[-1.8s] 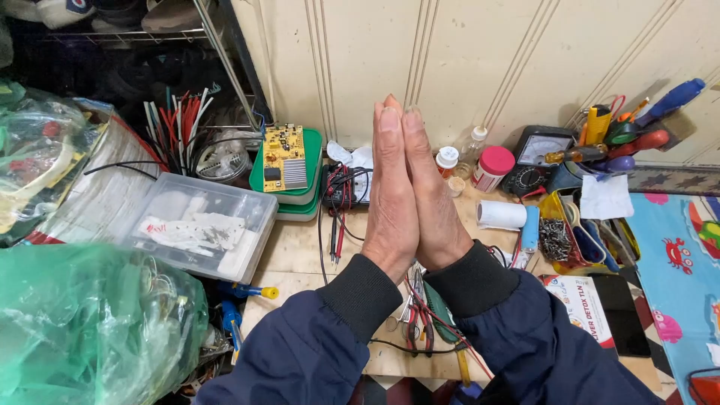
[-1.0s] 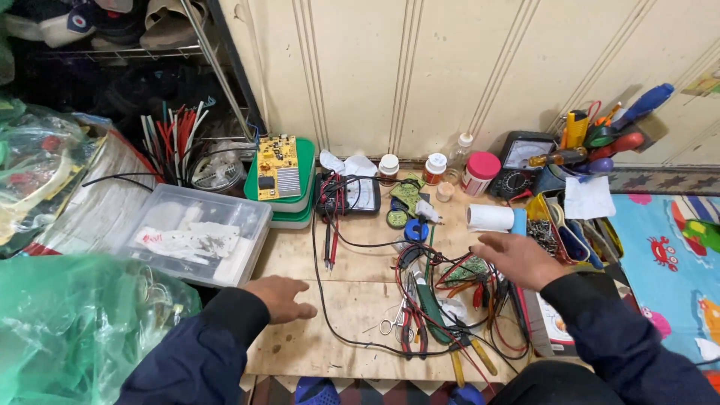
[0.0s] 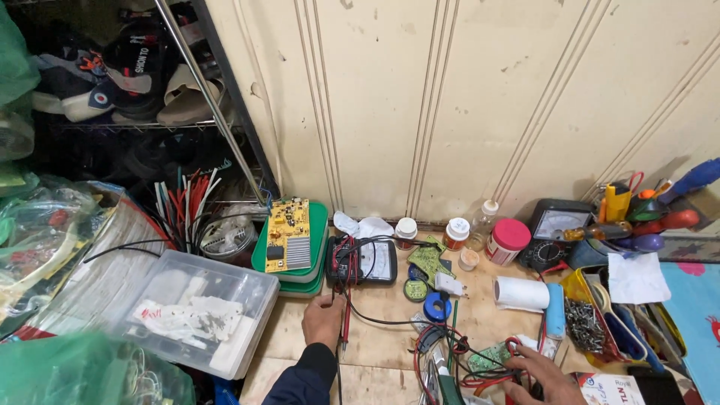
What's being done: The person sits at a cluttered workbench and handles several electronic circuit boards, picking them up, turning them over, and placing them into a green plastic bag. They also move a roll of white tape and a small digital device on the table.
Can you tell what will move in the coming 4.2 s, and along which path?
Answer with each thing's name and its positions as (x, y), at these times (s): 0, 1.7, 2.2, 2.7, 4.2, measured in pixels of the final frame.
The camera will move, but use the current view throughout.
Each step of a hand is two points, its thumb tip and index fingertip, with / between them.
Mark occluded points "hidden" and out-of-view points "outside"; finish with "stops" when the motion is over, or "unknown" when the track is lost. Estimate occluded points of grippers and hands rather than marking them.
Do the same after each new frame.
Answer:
black power cord: (360, 315) (453, 156) outside hidden outside
red and black test leads: (461, 360) (461, 360) (461, 360) (461, 360) (536, 337)
left hand: (340, 298)/(337, 303) outside (339, 62)/(383, 46) (566, 340)/(546, 339) (574, 321)/(571, 323)
right hand: (504, 390)/(505, 369) (669, 358)/(585, 320) unknown

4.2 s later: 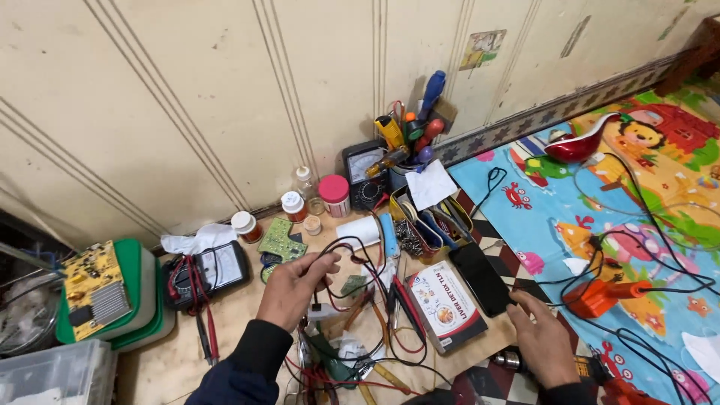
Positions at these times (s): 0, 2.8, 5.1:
red and black test leads: (360, 276) (325, 298) (478, 338)
left hand: (328, 262)/(338, 262) outside/(203, 376) (486, 386)/(472, 379)
right hand: (511, 310)/(511, 298) (594, 159)/(593, 165) (474, 325)/(443, 322)

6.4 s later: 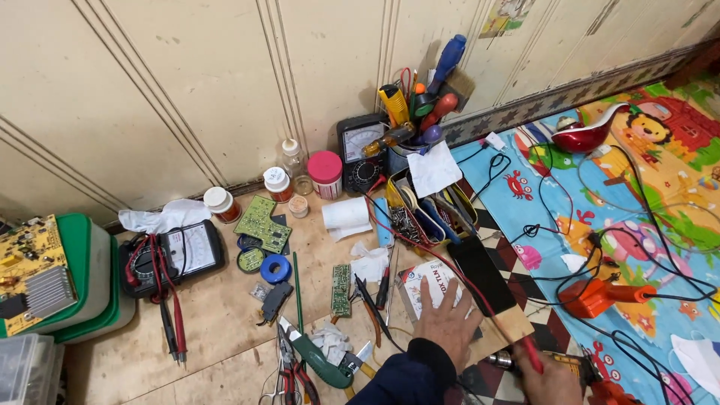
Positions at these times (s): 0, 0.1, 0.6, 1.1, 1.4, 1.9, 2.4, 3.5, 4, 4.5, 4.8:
red and black test leads: (495, 321) (483, 328) (512, 302) (472, 327) (480, 302) (483, 299) (467, 299) stops
white and red Liver Detox box: (433, 292) (428, 292) (412, 303) (422, 296) (402, 313) stops
red and black needle-nose pliers: (292, 373) (292, 373) (292, 373) (292, 373) (292, 373) (290, 374) (288, 375) (255, 380) outside outside (157, 401)
crumpled stained tissue: (330, 341) (330, 341) (330, 341) (330, 341) (330, 341) (330, 341) (330, 341) (330, 341) (315, 325) (355, 224) (356, 227)
green utility knife: (316, 360) (316, 360) (316, 360) (316, 360) (296, 337) (300, 344) (294, 367) stops
left hand: (465, 348)/(471, 315) (459, 335)/(465, 319) (446, 342)/(448, 328) (457, 331)/(453, 300) (360, 378)/(341, 344) (306, 379)/(295, 348) outside outside outside outside outside/(120, 401)
right hand: (518, 347)/(522, 352) (503, 360)/(504, 372) (533, 339)/(517, 351) outside/(484, 398) (567, 400)/(584, 376) (436, 391)/(439, 378) outside (341, 382)/(342, 352) (313, 339)/(316, 332) (349, 241)/(354, 244) (344, 266)/(350, 260)

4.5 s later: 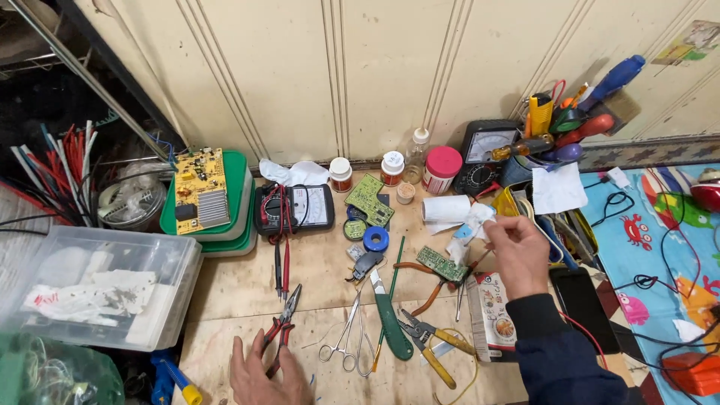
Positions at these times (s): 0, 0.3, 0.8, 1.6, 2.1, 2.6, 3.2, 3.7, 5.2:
red and black needle-nose pliers: (279, 328) (297, 312) stops
white paper roll: (447, 209) (447, 209) (447, 209) (444, 210) (462, 307) (417, 310) (439, 327) (466, 285) (469, 292)
crumpled stained tissue: (480, 218) (478, 221) (475, 226) hidden hidden (516, 315) hidden hidden hidden
small white tissue scrap: (458, 247) (459, 245) (461, 240) hidden hidden (520, 341) hidden hidden hidden
left hand: (288, 354)/(263, 336) (306, 337)/(280, 302) (368, 281)/(366, 246) (389, 255)/(386, 232) (470, 278)/(485, 266) (432, 340)/(418, 287) (455, 330)/(445, 309) (479, 262)/(452, 264) (454, 273)/(469, 274)
right hand: (483, 230)/(486, 233) (452, 255)/(457, 252) (485, 234)/(486, 217) (453, 220)/(447, 188) (488, 337)/(481, 277) (537, 341)/(524, 294) (521, 338)/(485, 317) (518, 298)/(494, 292) (562, 193)/(578, 177)

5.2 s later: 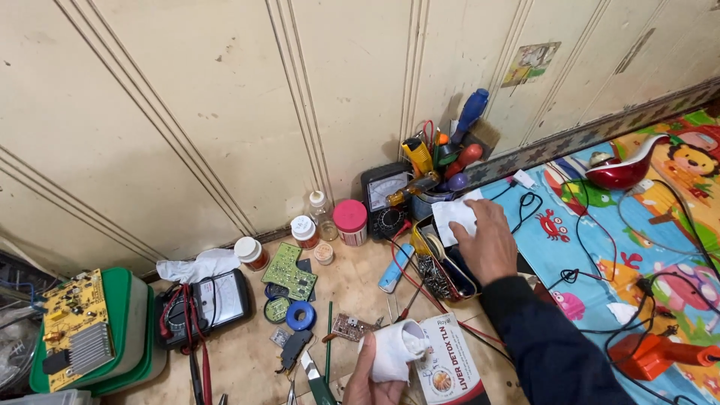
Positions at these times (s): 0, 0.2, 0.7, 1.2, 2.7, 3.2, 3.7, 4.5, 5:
white paper roll: (396, 350) (391, 351) (402, 354) (390, 348) (472, 209) (472, 219) (462, 233) stops
square white tissue sheet: (453, 218) (451, 216) (462, 217) (447, 263) hidden hidden hidden hidden hidden
small rectangular circuit board: (353, 328) (353, 328) (353, 328) (353, 328) (353, 328) (353, 328) (353, 328) (345, 339) (335, 341)
right hand: (454, 230)/(465, 209) (457, 223)/(460, 218) (477, 222)/(487, 212) (467, 288)/(471, 291) (470, 219)/(475, 210) (473, 228)/(479, 221) (460, 319)/(474, 295) (366, 380)/(372, 337) (351, 357)/(350, 330)

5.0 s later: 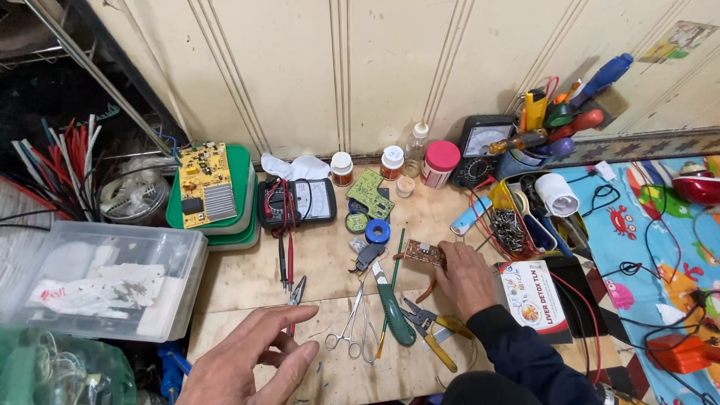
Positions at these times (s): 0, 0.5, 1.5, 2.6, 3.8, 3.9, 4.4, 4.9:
small rectangular circuit board: (424, 253) (428, 280) (457, 312) stops
L-shaped circuit board with round display: (370, 194) (370, 194) (370, 194) (376, 184) (389, 282) stops
left hand: (309, 354)/(313, 321) (297, 371)/(301, 330) (305, 358)/(307, 324) (387, 208)/(372, 169) (340, 323)/(375, 311) (353, 327)/(370, 322) (367, 339)/(370, 306) (374, 344)/(379, 314)
right hand: (438, 268)/(443, 246) (436, 298)/(445, 272) (497, 320)/(511, 297) (435, 245)/(439, 233) (420, 255)/(410, 262) stops

